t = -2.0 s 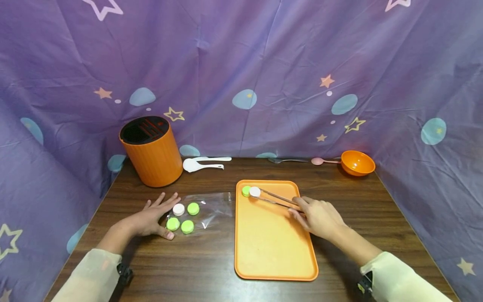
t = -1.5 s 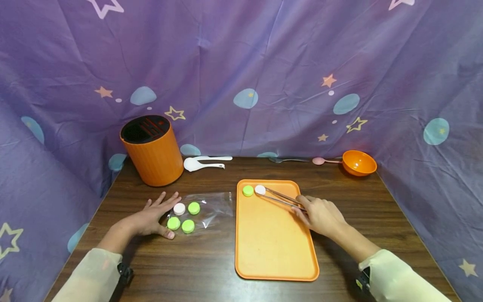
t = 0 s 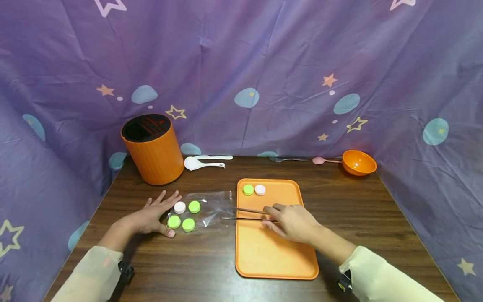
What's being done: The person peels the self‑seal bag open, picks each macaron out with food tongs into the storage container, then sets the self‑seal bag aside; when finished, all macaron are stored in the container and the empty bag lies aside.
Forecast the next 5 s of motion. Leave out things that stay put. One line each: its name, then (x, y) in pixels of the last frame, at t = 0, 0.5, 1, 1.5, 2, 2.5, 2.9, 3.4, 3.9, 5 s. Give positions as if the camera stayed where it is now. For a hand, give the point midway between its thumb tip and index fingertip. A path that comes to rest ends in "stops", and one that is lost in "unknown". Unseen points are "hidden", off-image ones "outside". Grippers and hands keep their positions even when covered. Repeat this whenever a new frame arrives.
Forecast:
metal food tongs: (249, 215) (229, 212) (219, 211) (218, 211) (218, 212) (221, 211) (229, 213) (245, 212) (266, 204) (295, 199)
green macaron: (195, 206) (195, 206) (195, 206) (195, 206) (194, 205) (196, 205) (203, 209) (219, 208) (240, 198) (272, 189)
right hand: (270, 216) (251, 214) (241, 212) (241, 215) (241, 217) (242, 213) (251, 217) (267, 218) (285, 210) (313, 205)

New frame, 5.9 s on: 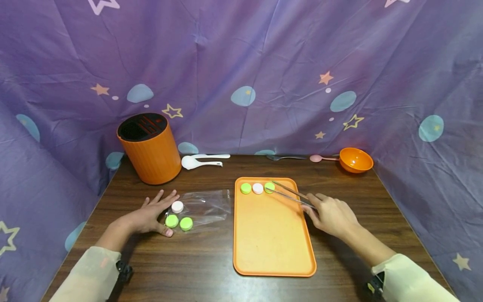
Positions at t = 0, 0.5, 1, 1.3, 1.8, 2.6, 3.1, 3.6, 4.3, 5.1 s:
metal food tongs: (293, 196) (265, 203) (238, 218) (224, 222) (211, 222) (219, 218) (239, 211) (263, 205) (270, 205) (269, 204)
green macaron: (186, 223) (186, 223) (186, 223) (186, 223) (186, 223) (193, 217) (212, 208) (238, 198) (245, 197) (245, 197)
right hand: (308, 201) (286, 209) (263, 221) (248, 222) (238, 222) (244, 221) (262, 216) (284, 211) stops

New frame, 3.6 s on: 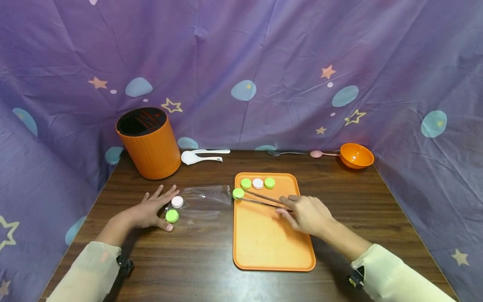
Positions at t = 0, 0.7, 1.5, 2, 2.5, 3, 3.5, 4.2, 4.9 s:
metal food tongs: (263, 200) (270, 201) (269, 200) (255, 205) (232, 212) (214, 207) (204, 205) stops
right hand: (285, 207) (289, 207) (288, 206) (276, 210) (256, 214) (239, 211) (231, 208) stops

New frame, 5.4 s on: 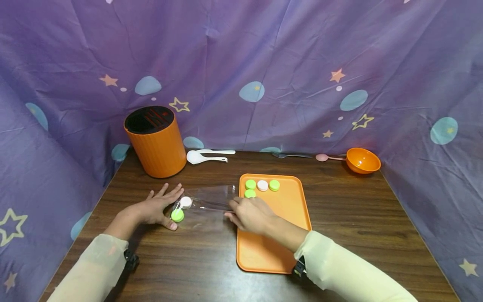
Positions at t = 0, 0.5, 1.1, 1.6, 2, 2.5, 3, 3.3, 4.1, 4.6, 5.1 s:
metal food tongs: (211, 206) (224, 204) (247, 207) (264, 208) (282, 205) (290, 205) (289, 205) (289, 205) (258, 216) (236, 220) (215, 221)
pale pink macaron: (186, 202) (197, 200) (219, 202) (238, 200) (255, 195) (264, 196) stops
right hand: (238, 211) (250, 210) (271, 212) (290, 214) (307, 213) (312, 212) (312, 212) (311, 211) (281, 221) (262, 222) (244, 223)

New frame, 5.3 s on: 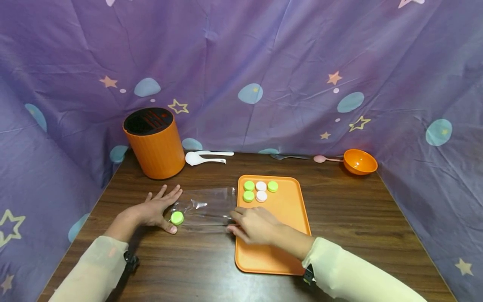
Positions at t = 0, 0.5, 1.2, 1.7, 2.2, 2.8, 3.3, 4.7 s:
metal food tongs: (209, 221) (204, 220) (205, 220) (206, 220) (207, 221) (208, 221) (208, 220) (279, 211)
green macaron: (177, 218) (177, 218) (178, 218) (179, 218) (179, 218) (181, 217) (181, 217) (252, 198)
right hand: (239, 222) (233, 222) (234, 222) (235, 222) (237, 223) (237, 224) (235, 221) (302, 217)

